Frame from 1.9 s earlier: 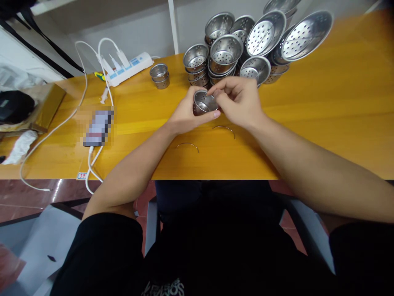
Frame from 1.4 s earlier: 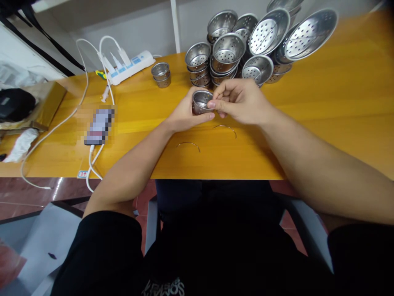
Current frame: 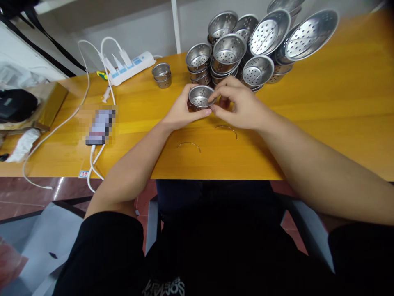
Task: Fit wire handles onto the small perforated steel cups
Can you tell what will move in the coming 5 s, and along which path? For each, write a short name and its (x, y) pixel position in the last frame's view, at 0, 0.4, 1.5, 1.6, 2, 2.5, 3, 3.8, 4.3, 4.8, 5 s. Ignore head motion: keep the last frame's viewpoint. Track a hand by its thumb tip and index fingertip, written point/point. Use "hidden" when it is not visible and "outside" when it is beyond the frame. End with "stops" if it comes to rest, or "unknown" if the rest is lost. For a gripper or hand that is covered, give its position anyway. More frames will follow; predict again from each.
small perforated steel cup: (201, 98) (210, 99) stops
small perforated steel cup: (161, 73) (161, 73) hidden hidden (163, 84) (168, 79) (192, 88) (201, 93) (209, 96) stops
small perforated steel cup: (163, 83) hidden hidden hidden (167, 95) (166, 94) stops
thin curved wire handle: (227, 127) (227, 127) (226, 127) (226, 126) (223, 130) (216, 116) (225, 87) (220, 85) (219, 87) (216, 88) (216, 89)
left hand: (211, 113)/(202, 89) (185, 97)/(175, 80) unknown
right hand: (202, 112)/(205, 106) (206, 106)/(210, 106) (230, 132)/(232, 129) (233, 131)/(232, 130) (229, 134)/(231, 134) (220, 123)/(217, 118) (212, 95)/(220, 95) (209, 88)/(212, 88) (207, 87)/(209, 87) (209, 89)/(208, 85) (207, 86)/(205, 85)

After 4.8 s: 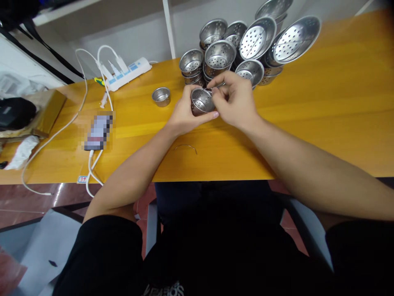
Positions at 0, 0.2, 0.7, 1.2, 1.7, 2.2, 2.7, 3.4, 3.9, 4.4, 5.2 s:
small perforated steel cup: (203, 102) (203, 102) (197, 100) (197, 98) (196, 93) (195, 92) (198, 92) (203, 88) (204, 93) (204, 85) (205, 89)
thin curved wire handle: (210, 92) (210, 93) (203, 103) (203, 103) (205, 94) (203, 93) hidden hidden hidden hidden hidden
left hand: (217, 118)/(202, 90) (218, 115)/(202, 91) (211, 112)/(199, 90) (205, 111)/(201, 87) (205, 110)/(196, 82) (200, 111)/(193, 80) (204, 109)/(196, 80) (202, 106)/(196, 86) (203, 108)/(198, 92) (203, 107)/(195, 87) (202, 106)/(196, 83)
right hand: (203, 93)/(203, 88) (201, 89)/(200, 89) (196, 109)/(205, 101) (200, 111)/(210, 99) (204, 94)/(204, 88) (199, 105)/(197, 89) (197, 111)/(193, 98) (203, 103)/(202, 98) (204, 107)/(204, 101) (204, 109)/(207, 99) (200, 109)/(197, 89)

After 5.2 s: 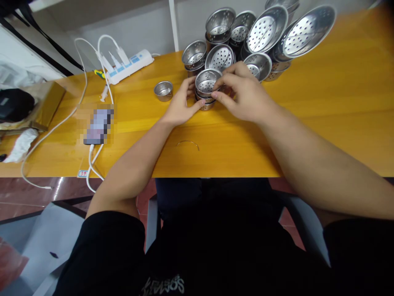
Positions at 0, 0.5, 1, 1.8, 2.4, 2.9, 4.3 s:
small perforated steel cup: (164, 90) (164, 90) (163, 88) (170, 85) (170, 84) (169, 78) (184, 82)
thin curved wire handle: (189, 141) (189, 141) (188, 140) (225, 136) (218, 127) (206, 111) (221, 85)
left hand: (205, 102)/(200, 78) (197, 95)/(192, 75) (176, 95)/(159, 79) (178, 89)/(166, 72) (178, 90)/(164, 73) (180, 84)/(165, 69) (195, 101)/(180, 64)
right hand: (203, 104)/(200, 83) (209, 96)/(208, 71) (193, 144)/(192, 143) (226, 131)/(223, 130) (223, 130)/(230, 127) (209, 123)/(207, 117) (222, 85)/(221, 87)

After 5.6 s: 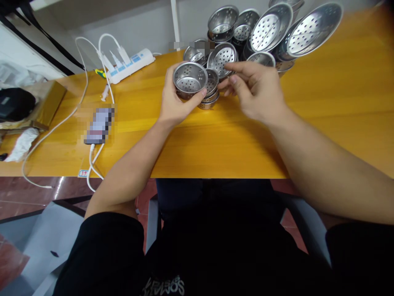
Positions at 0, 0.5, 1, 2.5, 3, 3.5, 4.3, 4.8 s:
small perforated steel cup: (190, 81) (191, 76) (189, 82) (206, 91) (209, 94) (206, 93) (204, 92) (201, 90)
thin curved wire handle: (227, 76) (243, 55) (244, 73) (225, 94) (222, 88) (212, 101) (212, 96) (212, 91)
left hand: (197, 98)/(187, 65) (197, 97)/(181, 57) (198, 94)/(186, 65) (213, 113)/(201, 71) (218, 113)/(208, 76) (216, 109)/(210, 75) (213, 102)/(205, 72) (208, 104)/(198, 71)
right hand: (232, 82)/(218, 70) (253, 61)/(238, 55) (243, 75)/(240, 70) (212, 87)/(217, 85) (208, 86)/(215, 84) (210, 111)/(219, 102) (211, 97)/(217, 84) (209, 104)/(209, 90)

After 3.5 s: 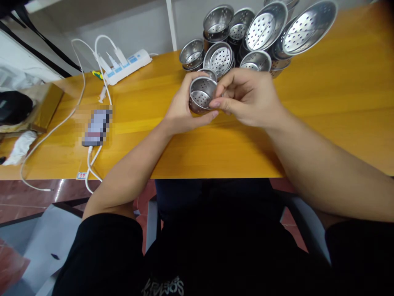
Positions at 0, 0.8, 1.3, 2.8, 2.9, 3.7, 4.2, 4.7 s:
small perforated steel cup: (204, 103) (204, 103) (204, 103) (204, 103) (204, 103) (204, 103) (199, 100) (196, 98)
small perforated steel cup: (209, 74) (209, 74) (209, 74) (209, 74) (209, 74) (209, 74) (198, 83) (196, 82)
small perforated steel cup: (203, 94) (200, 92) (198, 90) (173, 64) (173, 67) (176, 76) (178, 80) (173, 77)
thin curved wire handle: (208, 101) (209, 96) (208, 91) hidden hidden hidden hidden hidden
left hand: (213, 109)/(206, 75) (210, 102)/(201, 72) (205, 104)/(194, 71) (180, 75)/(168, 59) unknown
right hand: (206, 112)/(216, 102) (207, 98)/(213, 84) (206, 105)/(205, 90) (220, 81)/(220, 70) (220, 82)/(220, 72) (205, 104)/(211, 105) (200, 122)/(194, 107) (199, 123)/(191, 103)

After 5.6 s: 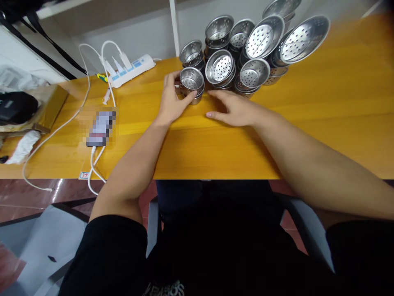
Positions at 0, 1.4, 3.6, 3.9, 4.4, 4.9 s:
small perforated steel cup: (195, 98) hidden (193, 89) (193, 89) (197, 89) (205, 95)
small perforated steel cup: (191, 81) (195, 85) (148, 92) stops
left hand: (200, 93)/(186, 73) (200, 102)/(192, 72) (153, 86)/(145, 79) (188, 100)/(182, 80) (196, 98)/(191, 95) (206, 116)/(203, 78)
right hand: (203, 118)/(200, 94) (211, 96)/(205, 91) (218, 122)/(223, 115) (213, 117)/(214, 111) (207, 110)/(201, 92) (204, 117)/(196, 101)

